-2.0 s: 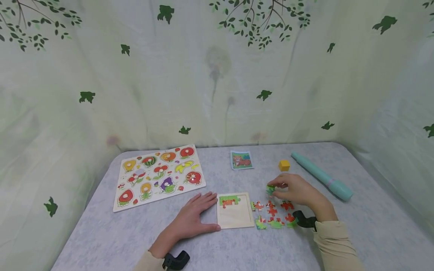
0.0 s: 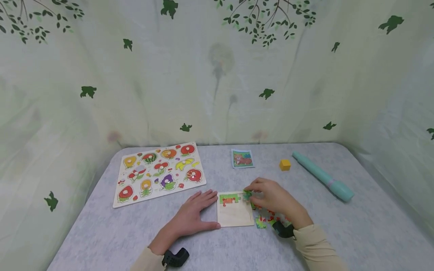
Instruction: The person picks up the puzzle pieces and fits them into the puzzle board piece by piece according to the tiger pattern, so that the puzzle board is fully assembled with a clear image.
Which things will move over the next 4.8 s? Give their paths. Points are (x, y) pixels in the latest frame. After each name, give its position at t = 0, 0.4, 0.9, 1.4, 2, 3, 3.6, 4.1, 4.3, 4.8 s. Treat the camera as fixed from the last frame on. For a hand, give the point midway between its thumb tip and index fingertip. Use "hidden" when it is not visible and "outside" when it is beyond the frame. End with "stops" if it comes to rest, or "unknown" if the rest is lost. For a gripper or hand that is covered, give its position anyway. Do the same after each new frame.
right hand: (241, 196) (238, 198) (236, 200) (236, 201) (238, 198) (250, 201) (249, 206) (249, 207) (250, 206) (249, 201)

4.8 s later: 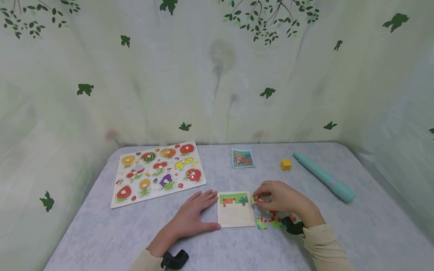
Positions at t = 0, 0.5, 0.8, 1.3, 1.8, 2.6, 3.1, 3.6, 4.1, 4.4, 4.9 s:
green and orange tiger cheek puzzle piece: (257, 200) (253, 198) (249, 198) (241, 200) (233, 202) (227, 206) stops
right hand: (250, 202) (246, 201) (243, 200) (233, 201) (225, 204) (219, 208) (219, 208) (219, 209) (219, 209) (219, 207) (237, 197)

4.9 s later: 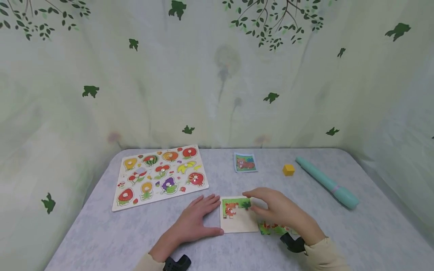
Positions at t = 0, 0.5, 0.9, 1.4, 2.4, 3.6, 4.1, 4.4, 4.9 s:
right hand: (241, 202) (263, 207) (268, 210) (268, 212) (269, 211) (268, 210) (267, 209) stops

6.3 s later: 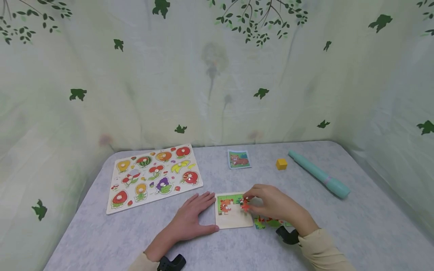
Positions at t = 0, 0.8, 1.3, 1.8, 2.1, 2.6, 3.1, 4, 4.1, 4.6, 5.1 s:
orange tiger chest puzzle piece: (245, 205) (238, 207) (235, 209) stops
right hand: (239, 205) (232, 207) (229, 209) stops

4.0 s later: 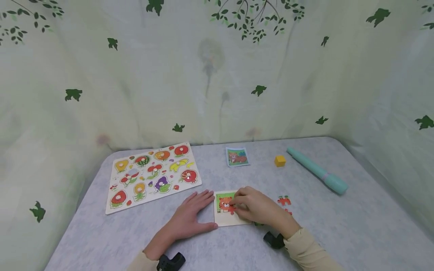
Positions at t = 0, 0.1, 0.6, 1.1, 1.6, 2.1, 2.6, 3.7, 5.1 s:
right hand: (226, 208) (226, 209) (225, 208) (225, 207) (228, 202) (243, 191) (261, 191) (277, 198) (276, 200)

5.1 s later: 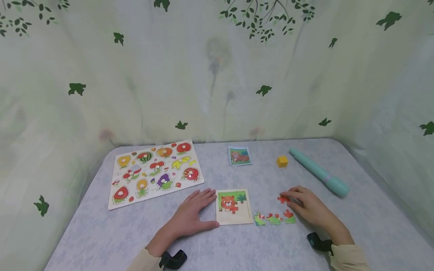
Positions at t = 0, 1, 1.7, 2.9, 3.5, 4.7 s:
orange tiger back puzzle piece: (284, 199) (283, 196) (281, 195) (277, 195) (267, 197) (258, 201)
right hand: (277, 200) (277, 196) (276, 195) (270, 194) (262, 195) (252, 200)

